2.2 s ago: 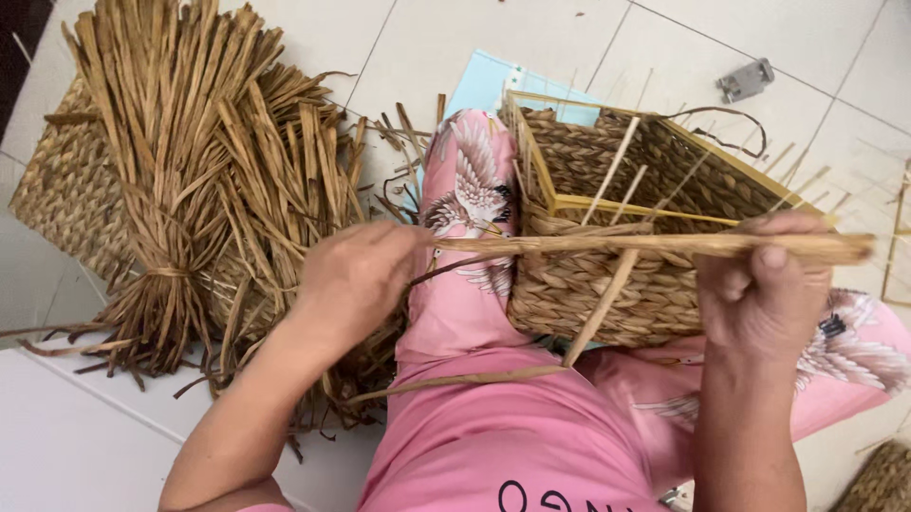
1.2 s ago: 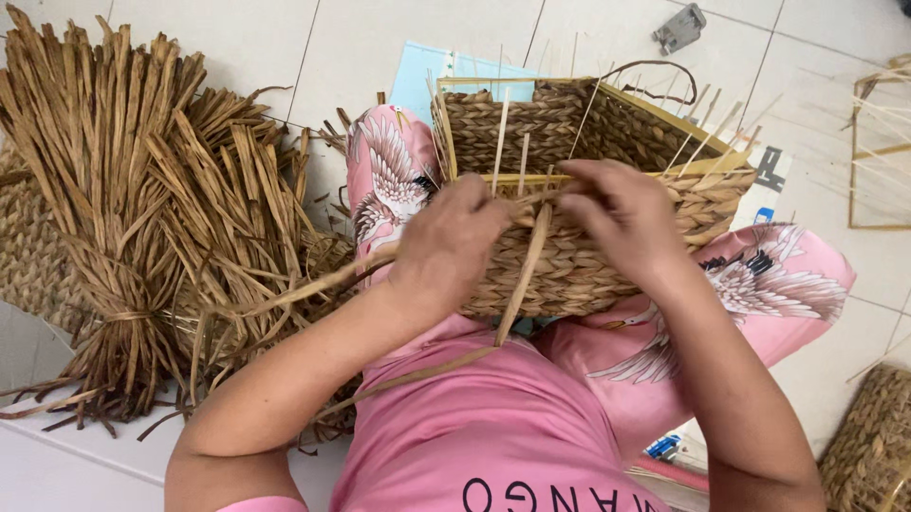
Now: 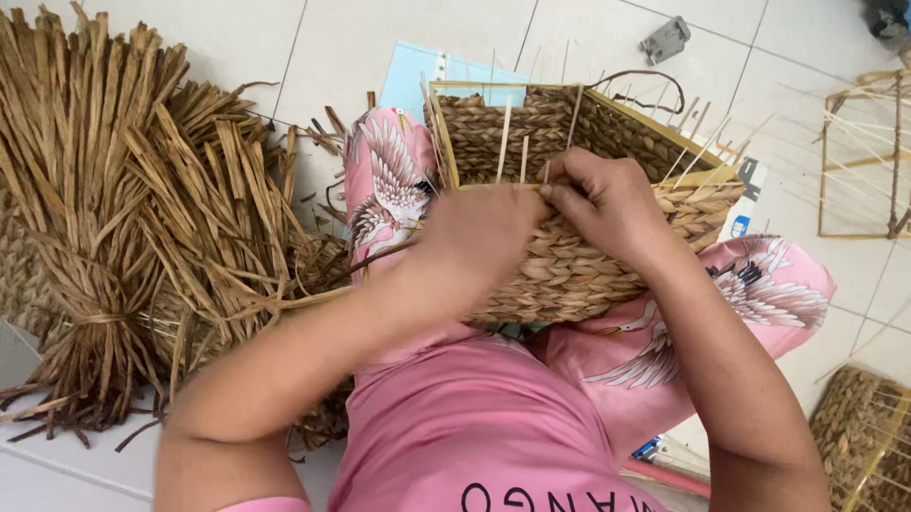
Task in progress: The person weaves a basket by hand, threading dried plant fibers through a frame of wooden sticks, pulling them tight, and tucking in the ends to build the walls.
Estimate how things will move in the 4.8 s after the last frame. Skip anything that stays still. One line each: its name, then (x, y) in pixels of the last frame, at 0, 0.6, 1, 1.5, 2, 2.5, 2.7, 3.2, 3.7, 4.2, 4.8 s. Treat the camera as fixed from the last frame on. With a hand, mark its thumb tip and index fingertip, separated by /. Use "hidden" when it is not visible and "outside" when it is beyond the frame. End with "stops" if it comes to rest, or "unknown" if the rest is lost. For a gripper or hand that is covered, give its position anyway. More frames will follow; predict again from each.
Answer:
thick dried fiber strand: (335, 294) (290, 119) (292, 229) (446, 306) (478, 310) (463, 312) (352, 279) (310, 260) (327, 258) (344, 256) (397, 261)
long dried fiber strand: (413, 292) (340, 292) (330, 284) (320, 275) (348, 249) (354, 247) (337, 257) (302, 241) (374, 273) (393, 346) (399, 355)
left hand: (507, 235)/(509, 217) (507, 219)/(506, 206) (533, 227)/(514, 221) (469, 217)/(471, 205) (491, 264)/(475, 262) (511, 266)/(491, 244) (485, 223)/(488, 204) (466, 226)/(466, 213) (519, 205)/(518, 183) (485, 231)/(491, 195) (498, 282)/(469, 257)
right hand: (546, 194)/(550, 183) (527, 204)/(530, 192) (535, 206)/(540, 190) (525, 192)/(516, 181) (523, 194)/(514, 183) (521, 193)/(514, 187) (525, 195)/(520, 190) (502, 227)/(505, 211) (529, 222)/(535, 206) (513, 228)/(510, 214) (509, 198)/(505, 186)

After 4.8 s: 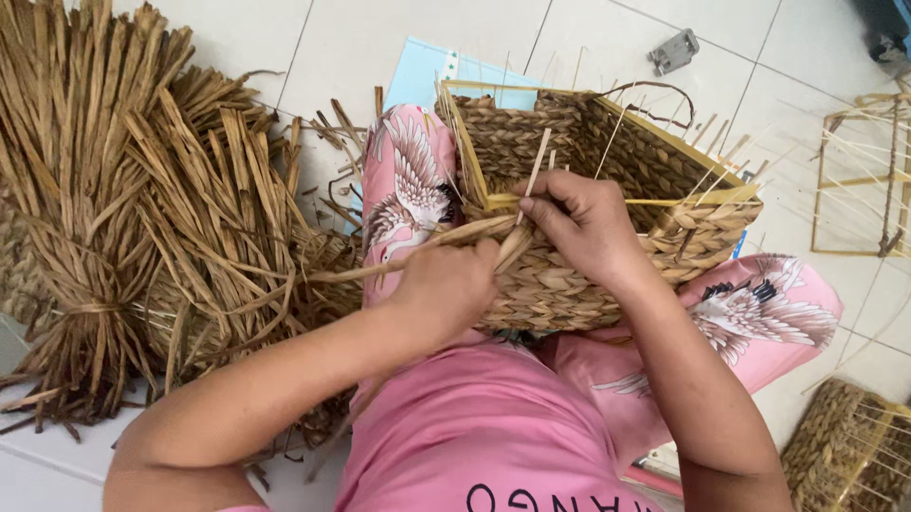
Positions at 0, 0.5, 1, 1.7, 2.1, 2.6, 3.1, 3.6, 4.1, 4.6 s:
thick dried fiber strand: (406, 260) (483, 215) (448, 149) (346, 90) (262, 206) (539, 373) (457, 361) (559, 359) (575, 361) (542, 363)
long dried fiber strand: (406, 356) (379, 323) (344, 279) (331, 312) (453, 331) stops
left hand: (506, 285)/(477, 259) (477, 229)/(474, 216) (496, 246)/(495, 208) (504, 231)/(497, 213) (500, 214)/(503, 201) (505, 217)/(508, 211) (506, 241)/(496, 218) (512, 243)/(521, 231) (511, 249)/(508, 245) (493, 257)/(490, 238)
right hand: (523, 202)/(520, 190) (529, 206)/(540, 193) (509, 212)/(520, 205) (522, 216)/(529, 200) (520, 214)/(522, 206) (526, 243)/(523, 205) (515, 236)/(519, 217) (619, 110)/(617, 95) (523, 235)/(493, 216) (523, 242)/(519, 242)

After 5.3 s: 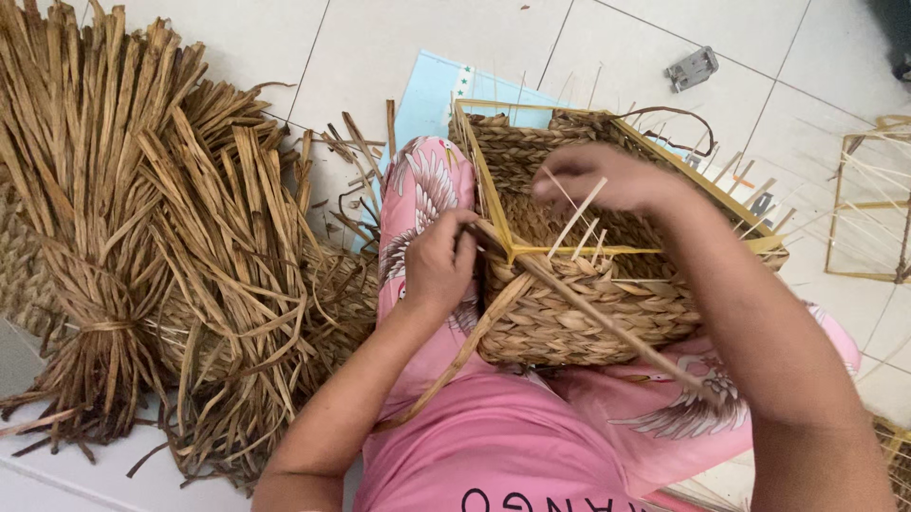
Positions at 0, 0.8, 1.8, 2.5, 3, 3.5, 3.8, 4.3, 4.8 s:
woven rectangular basket: (605, 239) (605, 239) (603, 237) (600, 235) (603, 235) (618, 244) (615, 276) (613, 270) (549, 236)
thick dried fiber strand: (591, 313) (502, 240) (398, 220) (443, 262) (469, 255) (463, 261) (472, 301) (598, 377) (544, 314)
long dried fiber strand: (458, 358) (458, 358) (458, 358) (458, 358) (479, 235) (463, 276) (489, 317) (607, 389) (551, 322)
left hand: (468, 233)/(474, 215) (407, 228)/(408, 199) (425, 242)/(415, 221) (444, 271)/(447, 258) (471, 248)/(469, 243) (466, 227)/(469, 200) (476, 154)/(483, 131) (555, 222)/(565, 219) (540, 206)/(556, 205)
right hand: (535, 199)/(537, 197) (644, 180)/(639, 167) (536, 248)/(524, 221) (544, 236)/(513, 213) (551, 247)/(515, 224) (520, 251)/(531, 243) (561, 298)/(574, 293) (746, 369)/(756, 366) (682, 307)/(684, 300)

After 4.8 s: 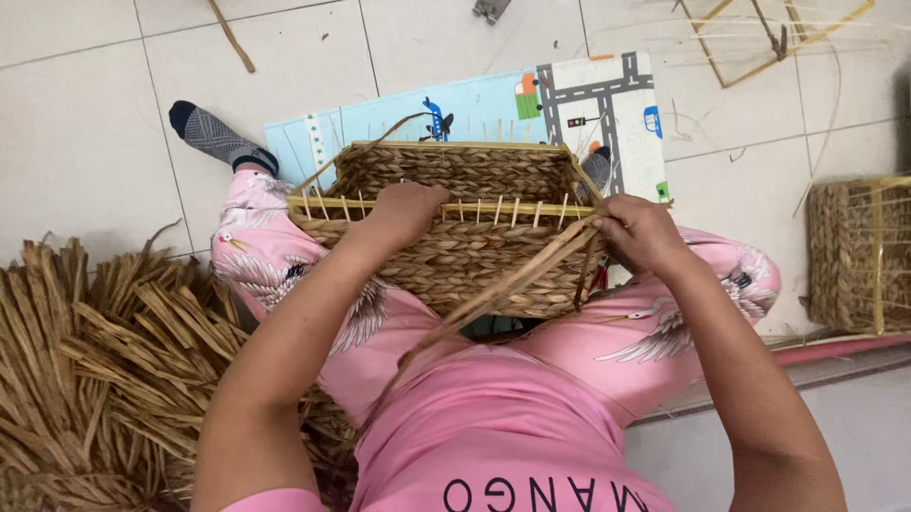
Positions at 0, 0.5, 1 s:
thick dried fiber strand: (484, 299) (506, 299) (448, 255)
long dried fiber strand: (481, 311) (500, 318) (533, 299)
left hand: (424, 209)/(440, 198) (548, 251)/(556, 247) (590, 276)/(587, 251)

